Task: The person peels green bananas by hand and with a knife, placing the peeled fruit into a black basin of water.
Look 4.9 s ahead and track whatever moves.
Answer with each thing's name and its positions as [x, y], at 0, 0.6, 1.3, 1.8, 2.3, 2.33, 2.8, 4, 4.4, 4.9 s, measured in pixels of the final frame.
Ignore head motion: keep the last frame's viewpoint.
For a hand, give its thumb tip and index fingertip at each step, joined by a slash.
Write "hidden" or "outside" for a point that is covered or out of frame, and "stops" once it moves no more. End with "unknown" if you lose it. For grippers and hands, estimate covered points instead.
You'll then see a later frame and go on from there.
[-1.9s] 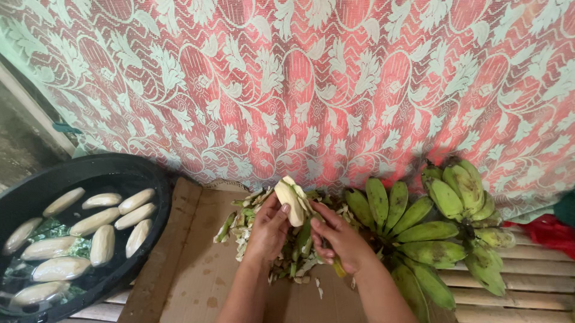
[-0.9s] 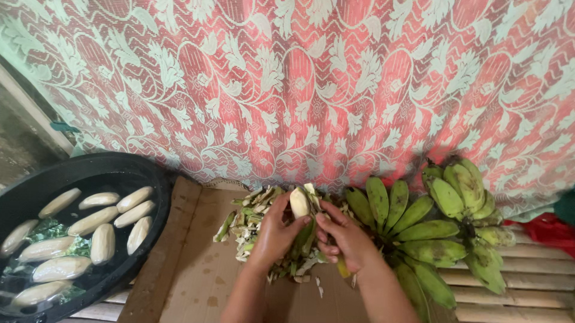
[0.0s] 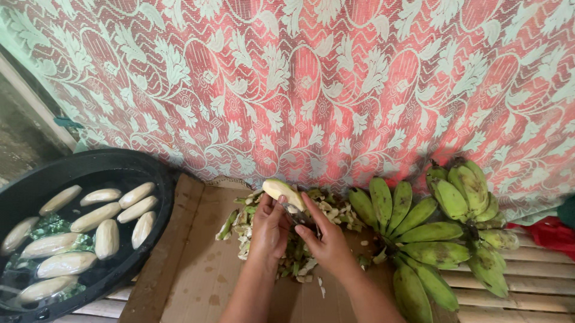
peeled banana: [282, 194] [283, 195] [293, 200] [301, 211] [299, 216] [299, 216] [293, 210] [296, 210] [298, 214] [296, 222]
small knife with yellow handle: [305, 223] [307, 224] [314, 225] [340, 228] [324, 219] [324, 219] [319, 222] [309, 227] [316, 226] [329, 227]
left hand: [281, 197]/[282, 185] [281, 196]/[282, 183] [287, 201]/[288, 184] [294, 209]/[299, 195] [289, 214]/[303, 198] [289, 214]/[302, 198] [284, 206]/[299, 195] [284, 205]/[299, 196] [288, 208]/[301, 196] [289, 212]/[306, 200]
right hand: [297, 228]/[305, 194] [303, 235]/[306, 198] [307, 234]/[306, 200] [333, 210]/[335, 188] [314, 224]/[317, 193] [314, 223]/[317, 193] [314, 223]/[322, 194] [304, 241]/[315, 194] [309, 237]/[321, 191] [320, 227]/[317, 201]

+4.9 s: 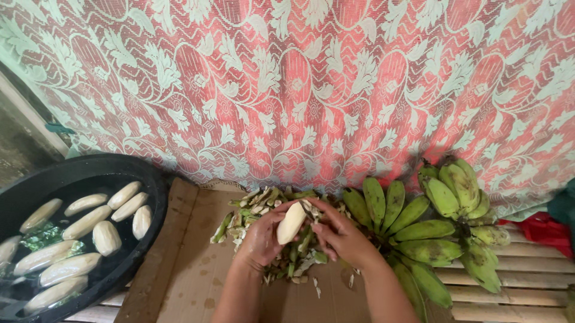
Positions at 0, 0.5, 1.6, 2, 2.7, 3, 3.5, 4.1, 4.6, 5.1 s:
peeled banana: [291, 223] [292, 225] [296, 231] [277, 198] [281, 200] [278, 199] [281, 201] [289, 208] stops
small knife with yellow handle: [323, 226] [333, 242] [334, 245] [308, 228] [316, 224] [301, 228] [304, 230] [307, 228] [314, 227] [313, 228]
left hand: [283, 212]/[300, 200] [283, 215]/[295, 211] [288, 220]/[300, 213] [269, 197]/[273, 187] [272, 200]/[279, 191] [267, 197]/[273, 187] [269, 197]/[276, 185] [279, 201]/[289, 187] [282, 201]/[293, 187] [287, 205]/[296, 189]
right hand: [315, 227]/[311, 201] [323, 225]/[310, 209] [322, 221]/[312, 215] [296, 228]/[304, 199] [310, 218]/[309, 199] [292, 234]/[297, 200] [295, 237]/[294, 205] [294, 237]/[300, 195] [305, 228]/[316, 189] [308, 229]/[316, 190]

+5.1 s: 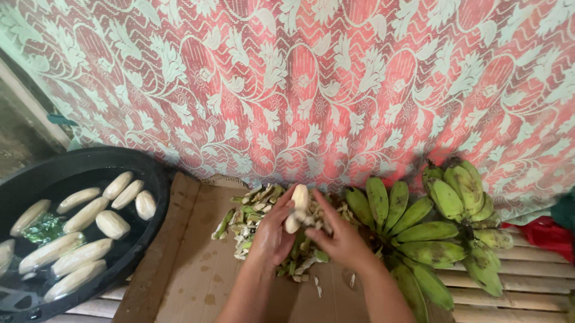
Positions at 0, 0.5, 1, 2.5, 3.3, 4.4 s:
peeled banana: [297, 207] [296, 209] [296, 211] [299, 223] [298, 221] [296, 214]
small knife with yellow handle: [317, 226] [312, 226] [326, 218] [330, 221] [329, 221] [327, 214]
left hand: [291, 203]/[300, 187] [288, 209]/[296, 187] [286, 210]/[297, 186] [292, 222]/[311, 200] [290, 221]/[307, 201] [291, 206]/[302, 191]
right hand: [312, 227]/[321, 189] [303, 237]/[313, 194] [309, 227]/[322, 186] [325, 229]/[318, 204] [320, 226]/[313, 201] [319, 217]/[336, 180]

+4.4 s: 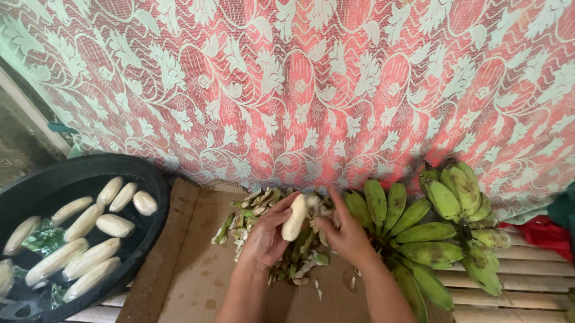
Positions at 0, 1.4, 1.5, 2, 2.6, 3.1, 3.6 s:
small knife with yellow handle: [326, 217] [308, 234] [323, 218] [325, 222] [315, 227] [337, 211] [324, 219]
left hand: [290, 209]/[301, 194] [285, 210]/[297, 193] [286, 212]/[298, 194] [288, 216]/[301, 193] [286, 217]/[300, 193] [288, 222]/[305, 199] [281, 212]/[298, 194]
right hand: [318, 220]/[335, 184] [301, 245]/[314, 197] [308, 231]/[326, 190] [314, 227]/[333, 187] [308, 241]/[323, 196] [325, 217]/[331, 190] [318, 227]/[324, 194]

